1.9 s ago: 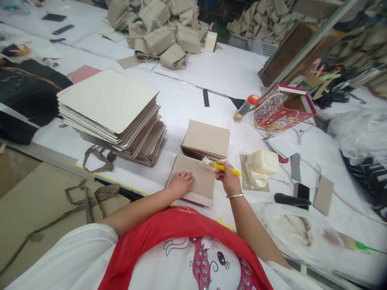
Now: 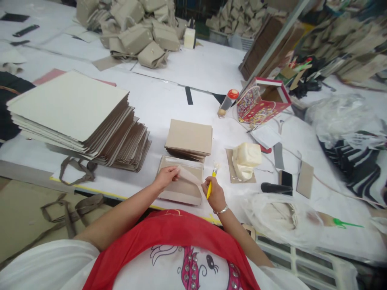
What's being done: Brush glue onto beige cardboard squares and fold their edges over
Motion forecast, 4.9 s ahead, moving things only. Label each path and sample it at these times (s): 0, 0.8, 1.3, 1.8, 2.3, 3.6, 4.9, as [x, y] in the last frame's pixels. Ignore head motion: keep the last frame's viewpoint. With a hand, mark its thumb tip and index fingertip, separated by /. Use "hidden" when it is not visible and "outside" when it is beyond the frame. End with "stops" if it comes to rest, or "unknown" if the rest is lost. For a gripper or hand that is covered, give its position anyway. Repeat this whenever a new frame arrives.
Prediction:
yellow-handled glue brush: [212, 183] [206, 162] [206, 161] [209, 162] [214, 166] [214, 180] [227, 127]
narrow beige strip: [190, 176] [180, 162] [181, 163] [181, 163] [181, 162] hidden hidden
cream square panel: [70, 103] [70, 103] [70, 103] [70, 103] [70, 103] [179, 178] [182, 186]
left hand: [182, 169]/[181, 172] [166, 160]/[164, 163] [166, 160]/[164, 164] [162, 160]/[158, 162] [97, 148]/[72, 128] [171, 201]/[175, 194] [193, 155]/[196, 146]
right hand: [204, 184]/[206, 180] [197, 164]/[200, 160] [198, 164]/[201, 159] [200, 164]/[204, 158] [204, 167]/[209, 162] [206, 181]/[210, 176] [222, 123]/[219, 128]

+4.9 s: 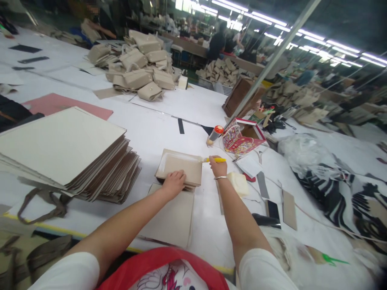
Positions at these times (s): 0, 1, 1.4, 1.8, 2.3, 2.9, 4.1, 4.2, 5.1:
yellow-handled glue brush: [214, 160] [205, 206] [199, 219] [195, 212] [195, 210] [194, 209] [194, 206] [194, 205] [176, 195]
beige cardboard square: [180, 167] [178, 183] [168, 213] [166, 210] [166, 208] [165, 209] [165, 207] [165, 207] [167, 212]
left hand: [183, 186]/[185, 177] [169, 200]/[165, 191] [139, 212]/[139, 215] [140, 211]/[138, 216] [141, 210]/[138, 216] [143, 211]/[138, 216] [143, 213]/[137, 214] [143, 213]/[136, 214] [162, 226]/[164, 216]
right hand: [209, 157]/[208, 160] [196, 204]/[200, 200] [192, 219]/[194, 216] [187, 212]/[191, 209] [188, 210]/[191, 207] [188, 210]/[192, 207] [186, 211]/[189, 206] [186, 211]/[189, 206] [174, 190]/[173, 192]

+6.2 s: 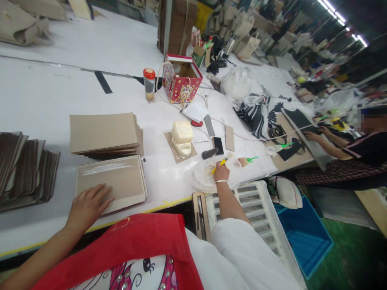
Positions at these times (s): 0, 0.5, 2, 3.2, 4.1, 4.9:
yellow-handled glue brush: [220, 165] [216, 172] [133, 152] [136, 150] [78, 162] [140, 172]
narrow beige strip: hidden hidden [96, 165] [100, 164] [48, 173] hidden
cream square panel: outside outside outside outside hidden [105, 187]
left hand: [109, 199]/[109, 189] [113, 197]/[114, 186] [78, 170]/[75, 178] [81, 168]/[77, 176] outside [96, 217]/[98, 210]
right hand: [219, 167]/[219, 164] [209, 175]/[212, 167] [124, 158]/[128, 151] [128, 158]/[130, 150] [60, 177]/[62, 165] [132, 180]/[136, 176]

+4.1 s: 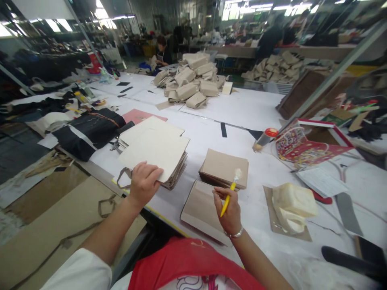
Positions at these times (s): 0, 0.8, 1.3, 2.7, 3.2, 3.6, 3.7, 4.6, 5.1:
yellow-handled glue brush: [230, 193] [238, 219] hidden [226, 156] [213, 182] [262, 186] [273, 186] [271, 182] [274, 179]
cream square panel: [151, 148] [210, 212] stops
left hand: [160, 177]/[165, 172] [197, 231]/[199, 226] [217, 224]/[219, 210] [205, 154]/[209, 149] [214, 158]/[217, 155] [215, 164]/[217, 156] [217, 170]/[218, 158] [209, 168]/[210, 168] [203, 164]/[200, 157]
right hand: [215, 196]/[220, 190] [229, 220]/[232, 219] unknown

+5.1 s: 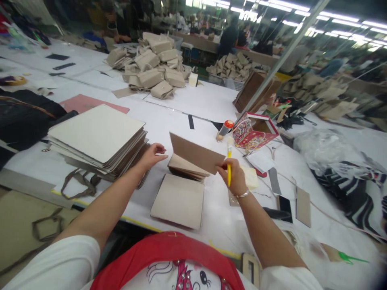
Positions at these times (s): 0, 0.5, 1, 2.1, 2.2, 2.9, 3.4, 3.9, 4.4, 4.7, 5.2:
yellow-handled glue brush: [229, 164] [221, 204] [207, 197] [204, 195] [205, 194] [204, 195] [204, 193] [204, 195] [204, 195] [215, 193] [197, 182]
beige cardboard square: [197, 154] [187, 199] [180, 196] stops
left hand: [168, 157]/[165, 149] [164, 195]/[161, 198] [158, 194]/[156, 199] [159, 194]/[156, 199] [159, 194]/[156, 199] [158, 194]/[155, 198] [159, 195]/[155, 198] [160, 194]/[155, 197] [172, 203]/[177, 199] [175, 207]/[177, 200] [179, 212]/[182, 199]
right hand: [218, 167]/[223, 163] [213, 202]/[218, 200] [201, 197]/[203, 195] [200, 197]/[203, 194] [200, 197]/[203, 194] [198, 197]/[201, 194] [199, 196]/[201, 194] [199, 196]/[201, 194] [200, 197]/[201, 194] [205, 197]/[210, 193] [196, 179]/[193, 181]

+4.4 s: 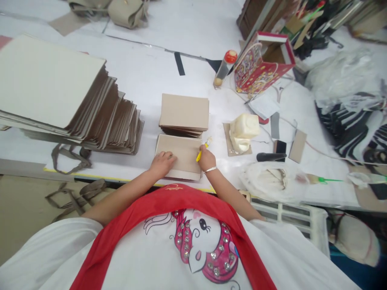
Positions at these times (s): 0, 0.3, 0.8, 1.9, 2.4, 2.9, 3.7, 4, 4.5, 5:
yellow-handled glue brush: [203, 151] [215, 147] [195, 138] [237, 161] [242, 175] [281, 176] [278, 176] [282, 182] [282, 171] [238, 156]
narrow beige strip: hidden hidden hidden hidden hidden hidden hidden hidden [264, 179] [207, 162]
left hand: [171, 163]/[176, 158] [175, 166]/[176, 159] [180, 170]/[181, 158] [183, 170]/[183, 159] [183, 169]/[183, 159] [184, 168]/[183, 160] [183, 169]/[183, 159] [183, 169]/[183, 159] [204, 170]/[199, 155] [196, 162]/[197, 156]
right hand: [199, 153]/[200, 150] [205, 152]/[210, 148] [192, 135]/[190, 137] [231, 157]/[230, 152] [238, 174]/[239, 171] [280, 178]/[279, 174] [281, 178]/[279, 174] [275, 182]/[278, 179] [269, 170]/[274, 168] [224, 164]/[230, 156]

